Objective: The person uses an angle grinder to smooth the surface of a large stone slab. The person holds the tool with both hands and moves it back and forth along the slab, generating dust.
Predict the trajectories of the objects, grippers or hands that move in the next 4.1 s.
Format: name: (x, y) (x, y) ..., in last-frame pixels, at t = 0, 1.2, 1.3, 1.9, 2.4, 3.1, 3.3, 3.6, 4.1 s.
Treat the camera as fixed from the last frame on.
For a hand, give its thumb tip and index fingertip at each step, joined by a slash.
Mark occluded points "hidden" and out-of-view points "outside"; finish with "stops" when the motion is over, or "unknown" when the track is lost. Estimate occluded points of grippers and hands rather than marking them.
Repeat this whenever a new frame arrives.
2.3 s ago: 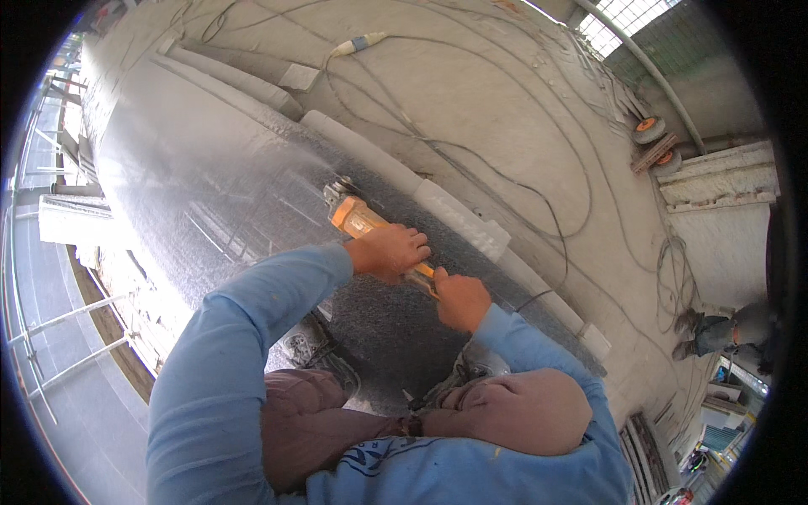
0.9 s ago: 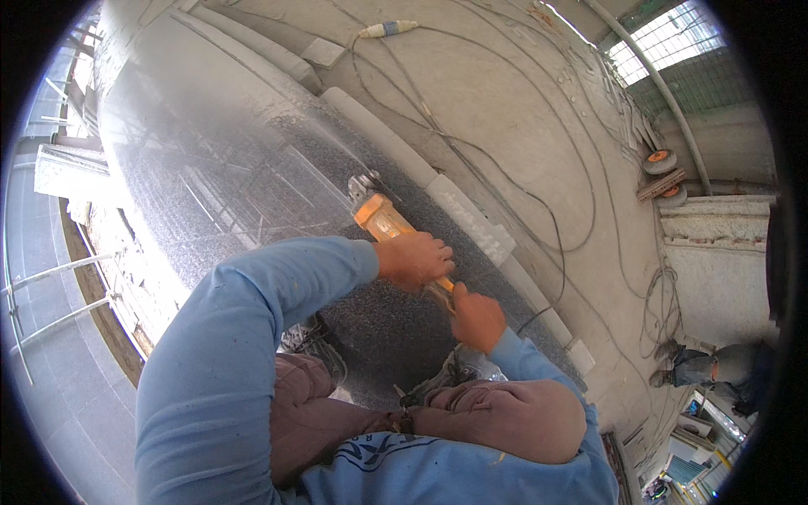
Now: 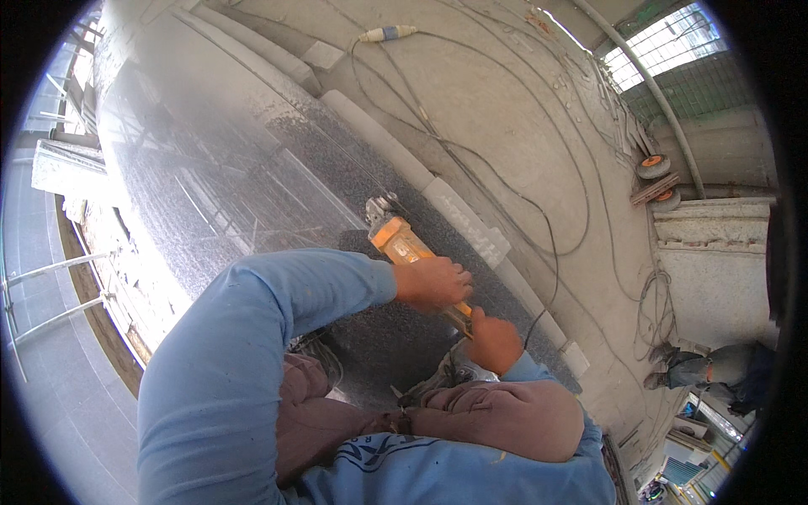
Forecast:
orange angle grinder: (407, 250) (384, 224) (392, 231) (407, 248) (393, 235) (390, 229) (401, 240) (405, 245) (397, 238)
left hand: (438, 304)/(455, 292) (410, 282)/(432, 267) (418, 288)/(436, 275) (438, 306)/(452, 293) (420, 293)/(439, 279) (412, 281)/(444, 266) (428, 288)/(457, 276) (429, 300)/(460, 283) (417, 297)/(452, 276)
right hand: (475, 339)/(478, 322) (451, 313)/(455, 296) (456, 320)/(461, 303) (472, 340)/(476, 322) (459, 325)/(464, 308) (459, 323)/(464, 307) (468, 335)/(474, 320) (476, 344)/(481, 326) (467, 335)/(473, 319)

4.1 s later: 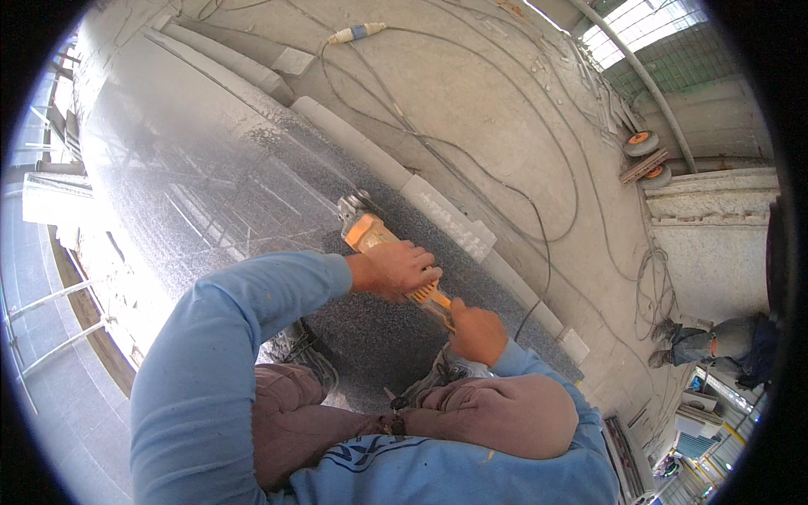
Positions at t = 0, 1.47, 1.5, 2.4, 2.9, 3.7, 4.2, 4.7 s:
orange angle grinder: (377, 240) (387, 248) (386, 246) (368, 230) (373, 235) (373, 236) (390, 250) (377, 239)
left hand: (403, 297)/(436, 274) (415, 304)/(446, 282) (414, 303)/(446, 281) (390, 285)/(425, 263) (401, 288)/(431, 268) (398, 290)/(430, 270) (423, 300)/(448, 284) (405, 293)/(434, 274)

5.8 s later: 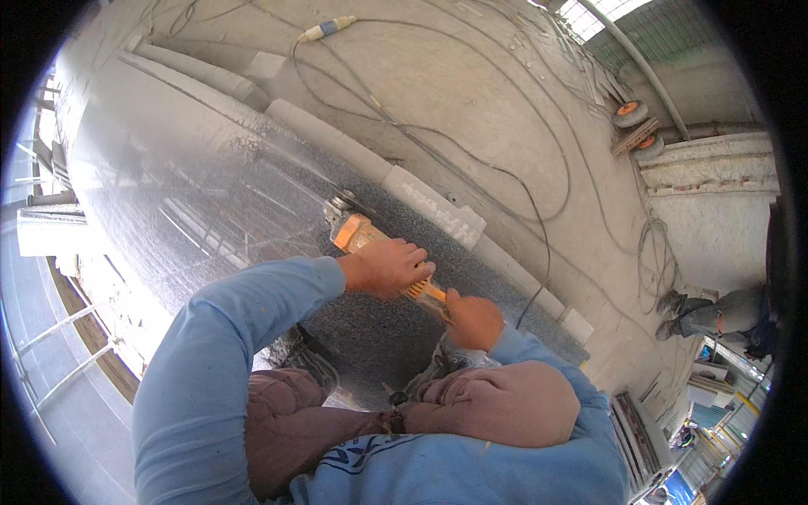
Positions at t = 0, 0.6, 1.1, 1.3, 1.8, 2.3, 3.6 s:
orange angle grinder: (366, 239) (383, 251) (379, 251) (371, 244) (362, 234) (396, 260) (383, 250)
left hand: (400, 288)/(427, 268) (422, 298)/(447, 281) (414, 298)/(439, 280) (406, 294)/(432, 274) (396, 283)/(424, 261) (435, 307)/(453, 291) (420, 297)/(443, 280)
right hand: (452, 324)/(456, 305) (469, 338)/(472, 318) (465, 334)/(468, 316) (459, 327)/(461, 309) (449, 317)/(451, 298) (478, 349)/(485, 328) (468, 335)/(473, 317)

